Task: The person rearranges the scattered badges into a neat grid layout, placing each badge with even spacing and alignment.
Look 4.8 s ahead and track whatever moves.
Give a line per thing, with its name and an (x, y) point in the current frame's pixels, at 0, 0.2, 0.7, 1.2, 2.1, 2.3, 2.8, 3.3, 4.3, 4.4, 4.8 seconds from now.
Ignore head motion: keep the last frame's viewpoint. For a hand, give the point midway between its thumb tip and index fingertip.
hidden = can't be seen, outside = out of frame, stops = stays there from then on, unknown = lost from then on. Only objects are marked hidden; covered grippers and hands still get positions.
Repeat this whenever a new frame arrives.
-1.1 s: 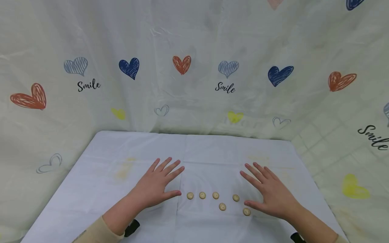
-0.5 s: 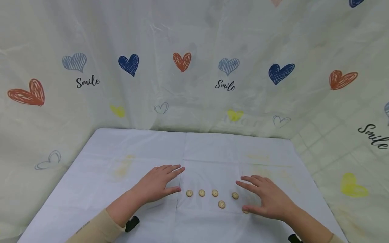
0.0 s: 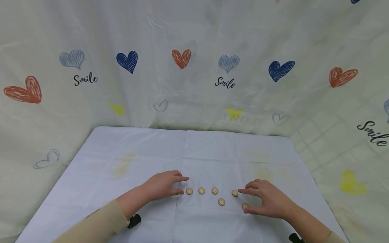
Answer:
round tan badge: (246, 207) (246, 207) (246, 207) (245, 206) (242, 196) (239, 189) (233, 170) stops
right hand: (247, 202) (249, 206) (251, 209) (251, 209) (247, 198) (245, 191) (238, 172) (237, 168) (240, 180) (240, 184) (241, 194)

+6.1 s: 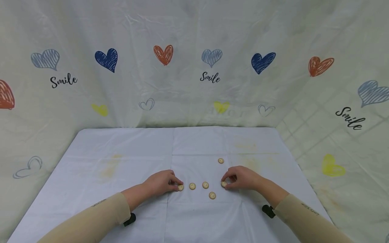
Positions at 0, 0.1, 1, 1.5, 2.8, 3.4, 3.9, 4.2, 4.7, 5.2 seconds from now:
round tan badge: (224, 184) (223, 183) (211, 160) stops
round tan badge: (212, 195) (212, 195) (212, 195) (212, 195) (212, 195) (212, 195) (213, 195) (212, 195) (213, 193) (210, 178)
right hand: (229, 187) (228, 186) (217, 162) (215, 161) (226, 182) (219, 196) (217, 197) (217, 198) (218, 195) (215, 179)

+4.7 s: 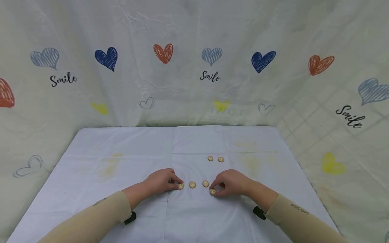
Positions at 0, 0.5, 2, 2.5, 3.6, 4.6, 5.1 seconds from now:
round tan badge: (213, 192) (210, 176) (200, 158) stops
round tan badge: (205, 184) (205, 184) (205, 184) (205, 184) (205, 184) (210, 176) (223, 168)
right hand: (218, 194) (215, 178) (208, 161) (224, 173) (210, 186) (216, 178) (229, 170)

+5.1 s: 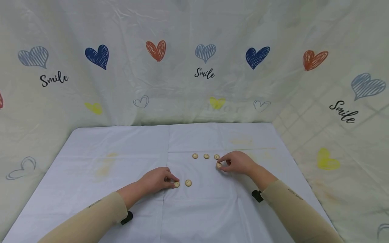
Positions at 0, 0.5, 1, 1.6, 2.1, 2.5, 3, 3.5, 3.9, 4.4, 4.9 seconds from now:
round tan badge: (188, 183) (188, 183) (188, 183) (188, 183) (188, 183) (188, 183) (189, 183) (189, 182) (193, 176) (206, 162) (207, 164)
right hand: (225, 167) (225, 168) (225, 167) (217, 171) (200, 179) (194, 183) (193, 185) (193, 184) (199, 177) (210, 164) (212, 166)

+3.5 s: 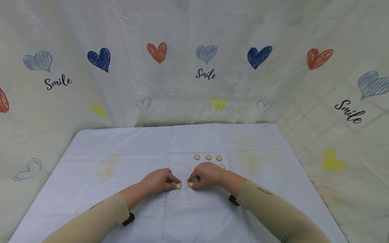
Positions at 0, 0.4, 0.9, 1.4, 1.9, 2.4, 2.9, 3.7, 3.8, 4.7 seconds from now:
round tan badge: (190, 184) (195, 178) (208, 163) stops
round tan badge: (179, 186) (179, 186) (179, 186) (179, 186) (179, 186) (179, 186) (179, 186) (178, 187) (178, 187) (188, 168)
left hand: (183, 187) (183, 187) (183, 187) (183, 187) (183, 187) (183, 188) (184, 188) (184, 190) (184, 189) (193, 171)
right hand: (195, 185) (200, 179) (212, 166) (214, 167) (214, 167) (220, 165) (227, 167) stops

